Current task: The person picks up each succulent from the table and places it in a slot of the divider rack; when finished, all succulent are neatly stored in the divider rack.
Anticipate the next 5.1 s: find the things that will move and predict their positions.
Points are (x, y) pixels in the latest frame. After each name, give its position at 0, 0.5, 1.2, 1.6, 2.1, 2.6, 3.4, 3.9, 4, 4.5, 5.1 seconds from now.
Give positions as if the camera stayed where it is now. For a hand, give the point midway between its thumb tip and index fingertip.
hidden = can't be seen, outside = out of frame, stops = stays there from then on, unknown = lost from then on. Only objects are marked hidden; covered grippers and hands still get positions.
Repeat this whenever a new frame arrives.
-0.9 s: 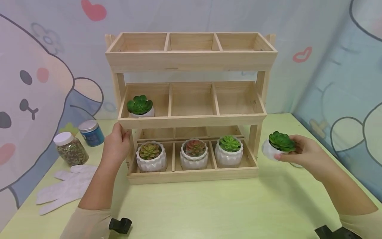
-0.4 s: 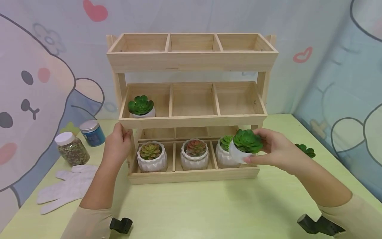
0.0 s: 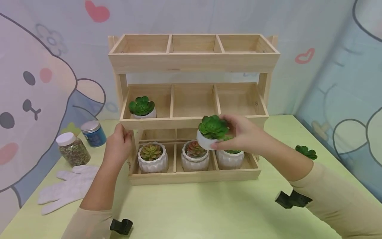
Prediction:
green succulent in white pot: (212, 132) (191, 99) (191, 103) (192, 103) (195, 107) stops
dark green succulent in white pot: (305, 154) (305, 154) (305, 154) (305, 154) (305, 154) (305, 154) (305, 154) (307, 158) (306, 158) (302, 147) (272, 135)
right hand: (210, 135) (192, 104) (192, 106) (194, 107) (199, 107) (247, 107) (303, 148) (296, 156) (294, 157) (289, 147) (265, 137)

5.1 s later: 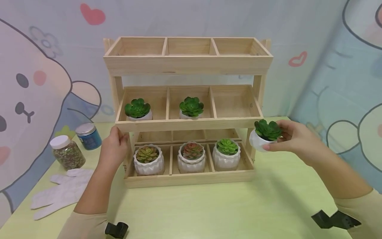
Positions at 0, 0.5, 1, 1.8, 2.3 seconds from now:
dark green succulent in white pot: (264, 135) (246, 109) (234, 104) (235, 107) (235, 108)
right hand: (260, 138) (241, 113) (230, 108) (231, 108) (243, 108)

